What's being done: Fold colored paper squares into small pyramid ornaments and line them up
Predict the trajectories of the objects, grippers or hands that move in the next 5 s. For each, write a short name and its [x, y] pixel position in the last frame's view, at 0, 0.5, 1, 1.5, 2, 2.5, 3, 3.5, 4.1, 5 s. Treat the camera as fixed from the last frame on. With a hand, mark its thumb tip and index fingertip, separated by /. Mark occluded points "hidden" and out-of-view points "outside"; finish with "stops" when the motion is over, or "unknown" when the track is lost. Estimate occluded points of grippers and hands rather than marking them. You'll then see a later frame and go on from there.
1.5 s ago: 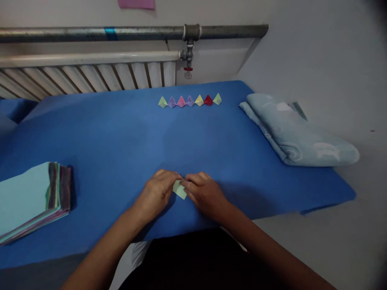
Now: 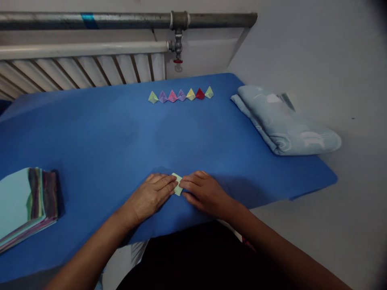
left hand: [172, 191]/[181, 184] [174, 192]/[181, 182] [174, 189]/[180, 183] [171, 187]/[172, 185] [170, 182]/[169, 184] [170, 179]/[169, 183] [171, 179]/[168, 183] [167, 182]/[165, 176] [175, 181]/[182, 178] [182, 178]/[173, 180]
right hand: [185, 192]/[178, 188] [187, 188]/[180, 186] [186, 183]/[183, 184] [186, 179]/[182, 183] [185, 178]/[184, 182] [185, 176]/[185, 181] [184, 176]/[183, 181] [184, 178]/[189, 179] [189, 179]/[191, 177] [179, 184]/[175, 183]

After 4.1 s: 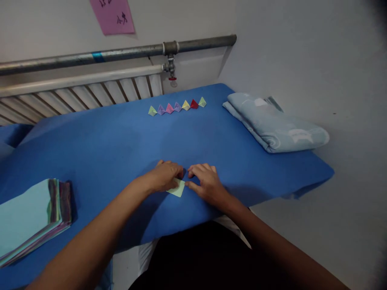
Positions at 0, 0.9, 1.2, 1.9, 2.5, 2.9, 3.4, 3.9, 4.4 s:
light green folded paper: [177, 188] [178, 179] [177, 185] [176, 187] [178, 189] stops
left hand: [174, 183]/[181, 181] [178, 178]/[171, 181] [175, 185]/[170, 185] [170, 189]/[174, 190] [170, 195]/[176, 189] [171, 195]/[179, 191] [172, 194]/[179, 192] [172, 197]/[182, 188] [175, 196]/[181, 188]
right hand: [187, 181]/[189, 178] [177, 184]/[174, 183] [178, 189]/[179, 193] [182, 185]/[179, 185] [187, 189]/[178, 185] [186, 190]/[177, 187] [188, 190]/[181, 189] stops

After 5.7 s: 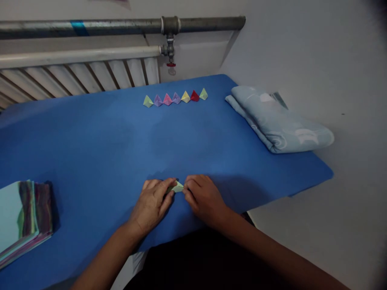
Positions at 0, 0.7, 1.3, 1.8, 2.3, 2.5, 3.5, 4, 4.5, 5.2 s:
left hand: [172, 192]/[177, 180] [173, 187]/[175, 174] [173, 184]/[174, 171] [174, 183]/[179, 175] [174, 184]/[180, 180] [174, 184]/[177, 184] [168, 188]/[170, 190] [168, 189]/[168, 187] [169, 190]/[176, 186] [176, 187]/[177, 188]
right hand: [185, 188]/[184, 192] [186, 186]/[185, 192] [185, 185]/[185, 190] [186, 184]/[186, 190] [189, 185]/[186, 189] [183, 186]/[180, 190] [177, 189]/[177, 189] [181, 187]/[181, 186] [191, 188]/[187, 185] [197, 182]/[197, 179]

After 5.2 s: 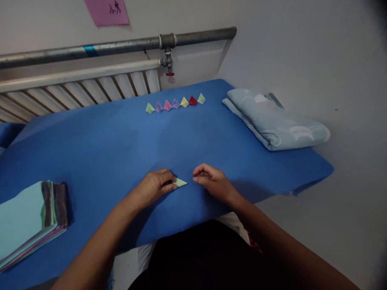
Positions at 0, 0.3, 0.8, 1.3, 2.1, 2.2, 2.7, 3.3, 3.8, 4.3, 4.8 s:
light green folded paper: [180, 183] [174, 179] [175, 177] [176, 178] [173, 182] [175, 183] [180, 189] [181, 192] [177, 186] [172, 184] [172, 184]
left hand: [176, 185]/[177, 186] [171, 182]/[176, 179] [173, 180]/[176, 177] [174, 179]/[174, 175] [175, 185]/[169, 177] [177, 187]/[170, 177] [181, 192]/[177, 202] [179, 192]/[178, 201] [173, 186]/[173, 188] [163, 188]/[172, 184] [169, 192]/[174, 186]
right hand: [194, 178]/[195, 176] [183, 183]/[183, 179] [176, 181]/[178, 180] [181, 177]/[177, 177] [184, 182]/[177, 180] [182, 178]/[177, 177] [178, 180]/[180, 186] [178, 180]/[183, 189] [177, 183]/[175, 179] [170, 181]/[168, 177] [180, 189]/[171, 188]

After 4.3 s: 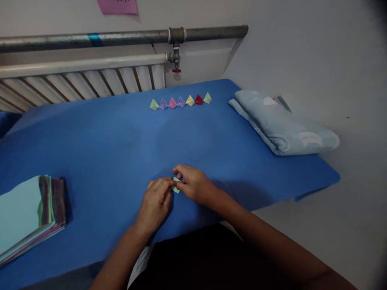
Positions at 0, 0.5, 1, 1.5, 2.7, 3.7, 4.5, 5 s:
left hand: [168, 188]/[177, 185] [173, 193]/[179, 187] [175, 192]/[177, 186] [173, 189]/[177, 185] [170, 181]/[170, 185] [166, 179]/[163, 182] [172, 181]/[161, 182] [173, 185]/[162, 180]
right hand: [175, 182]/[172, 178] [185, 190]/[176, 189] [183, 189]/[179, 189] [183, 187]/[180, 189] [180, 179]/[182, 182] [177, 181]/[182, 179] [176, 180]/[182, 179] [185, 180]/[185, 179]

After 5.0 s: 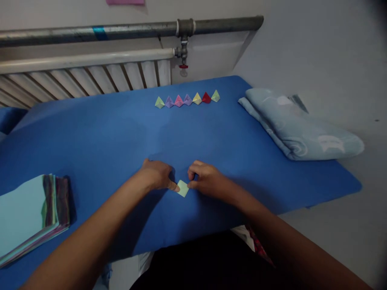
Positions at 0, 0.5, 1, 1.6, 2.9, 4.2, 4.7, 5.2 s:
left hand: [179, 188]/[167, 182] [181, 185]/[185, 184] [182, 190]/[179, 183] [186, 195]/[184, 189] [184, 198]/[189, 193] [183, 189]/[183, 194] [182, 188]/[180, 194] [182, 190]/[184, 189]
right hand: [191, 183]/[192, 182] [191, 183]/[192, 182] [197, 185]/[199, 184] [189, 196]/[197, 202] [194, 194]/[187, 192] [193, 186]/[195, 192] [193, 185]/[194, 189] [192, 186]/[194, 188]

